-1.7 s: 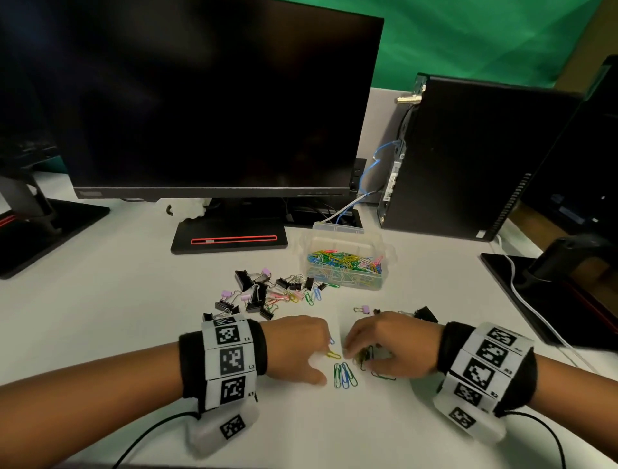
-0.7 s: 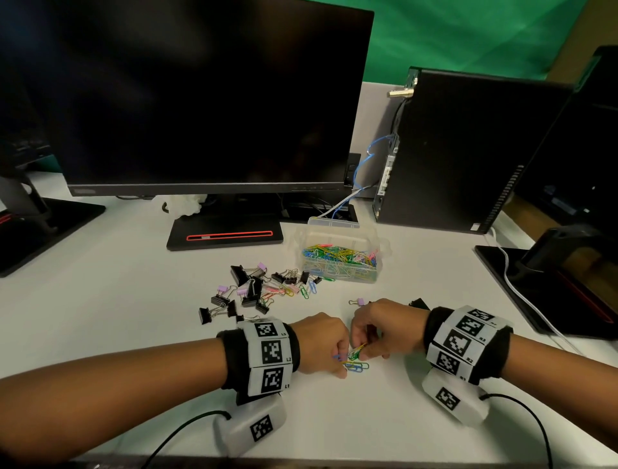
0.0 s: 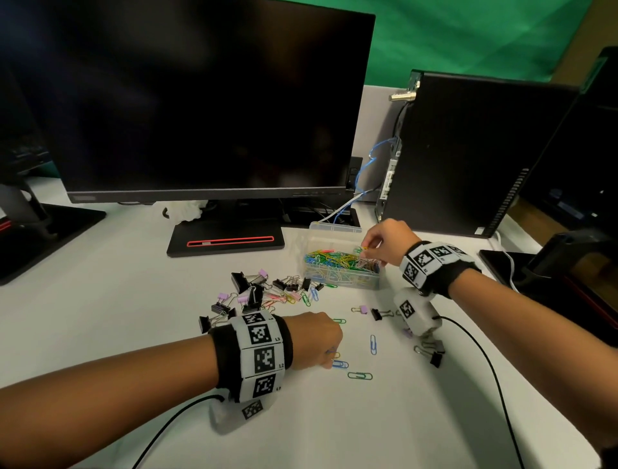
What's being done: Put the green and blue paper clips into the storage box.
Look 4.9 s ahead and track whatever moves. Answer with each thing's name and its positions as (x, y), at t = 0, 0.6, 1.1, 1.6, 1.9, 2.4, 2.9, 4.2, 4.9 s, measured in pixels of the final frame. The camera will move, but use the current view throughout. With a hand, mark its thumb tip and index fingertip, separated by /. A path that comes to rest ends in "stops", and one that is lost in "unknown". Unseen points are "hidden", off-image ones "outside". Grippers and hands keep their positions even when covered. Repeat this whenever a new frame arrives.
bunch of blue and yellow paper clips: (334, 356) (328, 361) (313, 345) hidden hidden hidden hidden hidden hidden
green paper clip: (360, 375) (360, 375) (360, 375) (360, 375) (360, 375) (360, 375) (360, 375) (362, 392) (356, 380)
bunch of green and blue paper clips: hidden hidden hidden (343, 334) (353, 342) (353, 345) (366, 355) (379, 337) (380, 340)
left hand: (329, 356)/(322, 355) (326, 356)/(324, 350) (310, 346)/(309, 351) (312, 244)/(309, 248) (331, 245)/(331, 241) (332, 261)/(341, 259) (346, 354)/(355, 337) (357, 378)/(357, 368) (352, 371)/(352, 359)
right hand: (360, 255)/(362, 251) (343, 291)/(326, 286) (327, 302)/(306, 297) (347, 323)/(330, 327) (368, 337)/(349, 325) (369, 363)/(350, 339) (367, 353)/(366, 349) (379, 345)/(375, 335) (380, 341)/(383, 336)

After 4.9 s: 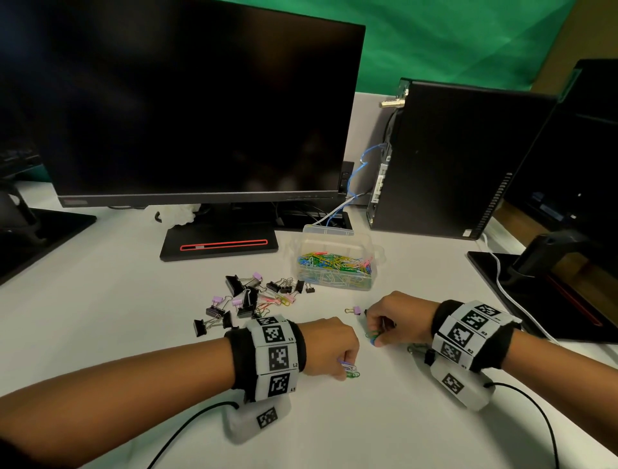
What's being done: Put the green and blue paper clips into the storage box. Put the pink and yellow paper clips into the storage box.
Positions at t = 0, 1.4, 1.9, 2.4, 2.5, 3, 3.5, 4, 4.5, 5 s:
left hand: (347, 371)/(347, 360) (273, 267)/(285, 270) (260, 306)/(258, 294) (253, 307)/(253, 294) (254, 302)/(252, 294) (220, 286)/(229, 293) (239, 294)/(254, 286) (256, 302)/(264, 295) (263, 310)/(266, 299) (258, 297)/(260, 298)
right hand: (373, 341)/(376, 336) (329, 263)/(316, 262) (294, 305)/(289, 296) (281, 305)/(279, 295) (278, 303)/(281, 296) (291, 289)/(291, 296) (282, 300)/(284, 300) (315, 258)/(321, 260) (317, 254)/(313, 255) (272, 291)/(267, 288)

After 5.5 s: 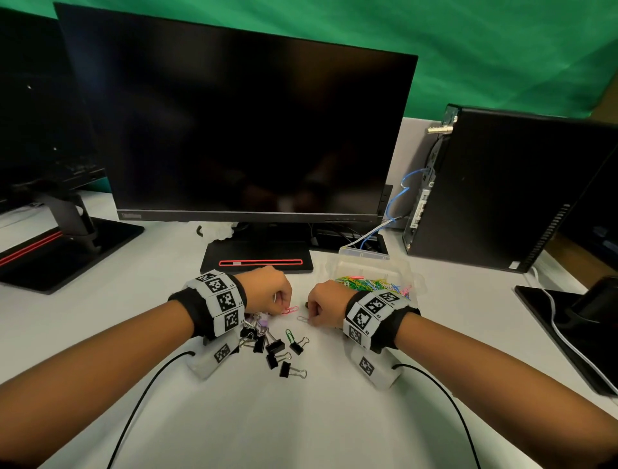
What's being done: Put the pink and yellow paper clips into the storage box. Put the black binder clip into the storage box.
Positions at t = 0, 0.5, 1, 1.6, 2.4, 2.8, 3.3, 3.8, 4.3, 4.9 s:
pink paper clip: (291, 309) (315, 288) (363, 275) hidden hidden hidden hidden hidden hidden hidden
large black binder clip: hidden hidden hidden hidden hidden hidden hidden hidden (250, 308) (282, 314)
left hand: (281, 300)/(285, 306) (304, 280)/(308, 284) (361, 271)/(359, 271) (330, 278)/(336, 282) (291, 339)/(289, 333) (303, 312)/(309, 310) (365, 275)/(373, 281) (327, 273)/(344, 276) (269, 325)/(266, 289) (282, 340)/(280, 300)
right hand: (311, 317)/(314, 318) (343, 325)/(343, 327) (341, 340)/(342, 342) (366, 303)/(364, 301) (405, 291)/(408, 294) (448, 374)/(442, 345) (410, 341)/(412, 345) (446, 387)/(438, 351) (397, 384)/(378, 339) (312, 329)/(301, 314)

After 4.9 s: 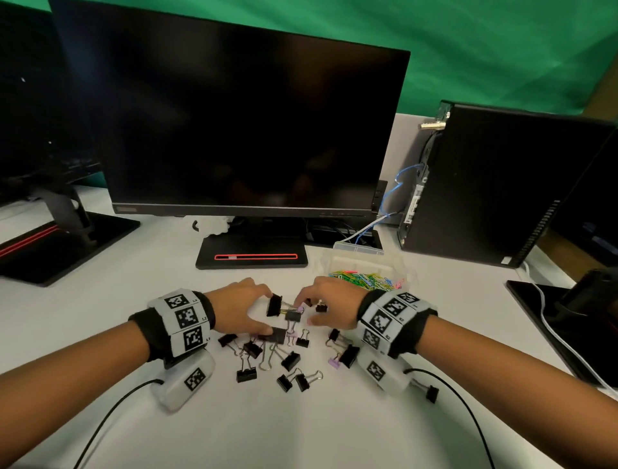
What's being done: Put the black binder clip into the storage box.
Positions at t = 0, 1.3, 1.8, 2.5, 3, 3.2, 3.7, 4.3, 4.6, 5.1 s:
large black binder clip: (275, 306) (268, 291) (241, 302) (235, 298) (241, 307) (242, 317) hidden hidden hidden hidden
bunch of black binder clips: hidden hidden hidden hidden hidden hidden (311, 351) (316, 335) (311, 310) (340, 243)
bunch of black binder clips: hidden hidden hidden hidden hidden hidden (349, 355) (344, 340) (351, 342) (357, 334)
left hand: (276, 332)/(275, 293) (272, 299)/(275, 284) (253, 310)/(246, 293) (280, 373)/(283, 317) (257, 355)/(266, 301) (250, 374)/(273, 311) (316, 387)/(318, 323) (324, 361)/(322, 345) (317, 336)/(316, 327) (357, 258)/(348, 253)
right hand: (305, 321)/(294, 306) (305, 307)/(304, 306) (284, 313)/(287, 310) (359, 274)/(364, 277) (428, 396)/(380, 321) (435, 414)/(380, 328) (350, 395)/(328, 323) (341, 365)/(335, 341) (353, 363)/(339, 345) (362, 354)/(348, 341)

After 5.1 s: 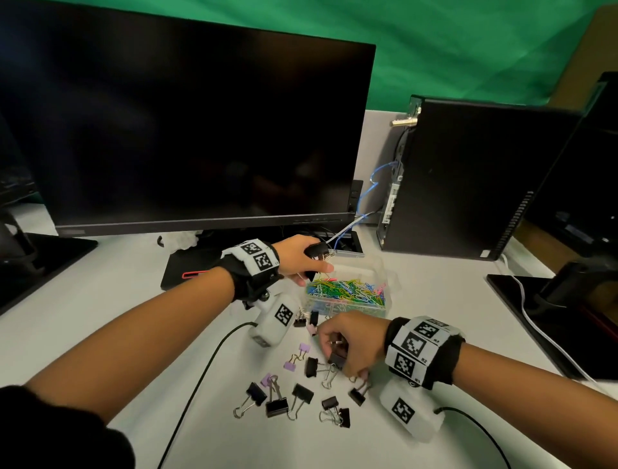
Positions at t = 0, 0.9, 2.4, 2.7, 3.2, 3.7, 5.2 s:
bunch of black binder clips: (316, 253) (333, 262) (339, 266) (339, 266) (339, 266) (339, 266) hidden
bunch of black binder clips: (338, 352) (353, 257) (367, 274) (367, 274) (367, 274) (367, 274) hidden
bunch of black binder clips: hidden hidden (273, 399) (275, 399) (294, 368) (286, 352) (341, 259)
bunch of black binder clips: hidden hidden hidden hidden (318, 365) (329, 345) (362, 266)
left hand: (334, 267)/(325, 261) (322, 255)/(339, 254) (297, 351)/(308, 332) (261, 407)/(289, 318) (301, 396)/(298, 342) (296, 347)/(300, 347) (337, 246)/(346, 247)
right hand: (346, 371)/(330, 358) (363, 263)/(353, 254) (331, 347)/(310, 339) (368, 406)/(332, 324) (314, 404)/(300, 344) (329, 365)/(323, 356) (365, 264)/(356, 266)

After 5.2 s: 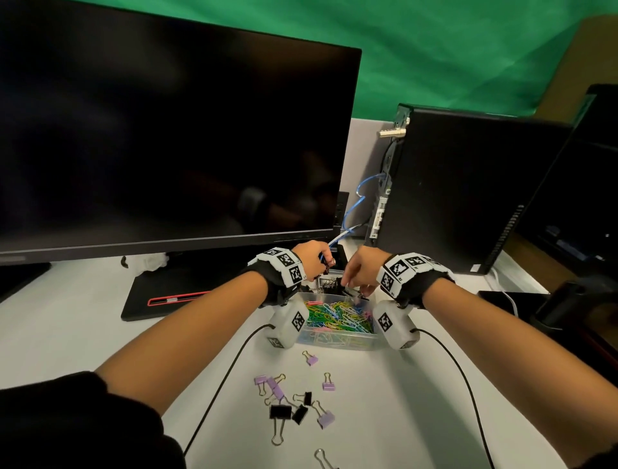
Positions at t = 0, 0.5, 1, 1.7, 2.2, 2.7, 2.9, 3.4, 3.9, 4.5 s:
bunch of black and purple binder clips: (277, 400) (277, 400) (277, 400) (289, 404) (296, 414) (289, 392) (286, 384) (282, 370) (282, 365) (310, 285)
bunch of purple and black binder clips: (315, 415) (315, 415) (315, 415) (320, 410) (326, 419) (337, 419) (337, 405) (346, 340) (352, 291) (352, 291)
left hand: (322, 266)/(331, 266) (319, 278)/(319, 281) (305, 294)/(313, 301) (296, 446)/(295, 375) (305, 442)/(306, 402) (297, 420)/(293, 422) (286, 396)/(290, 403) (281, 392)/(290, 385) (280, 383)/(293, 380) (302, 282)/(310, 279)
right hand: (352, 285)/(343, 288) (368, 280)/(352, 281) (355, 310)/(344, 313) (328, 408)/(306, 390) outside/(308, 406) (338, 457)/(328, 423) (342, 426)/(331, 413) (344, 368)/(336, 356) (357, 284)/(349, 280) (325, 372)/(310, 341)

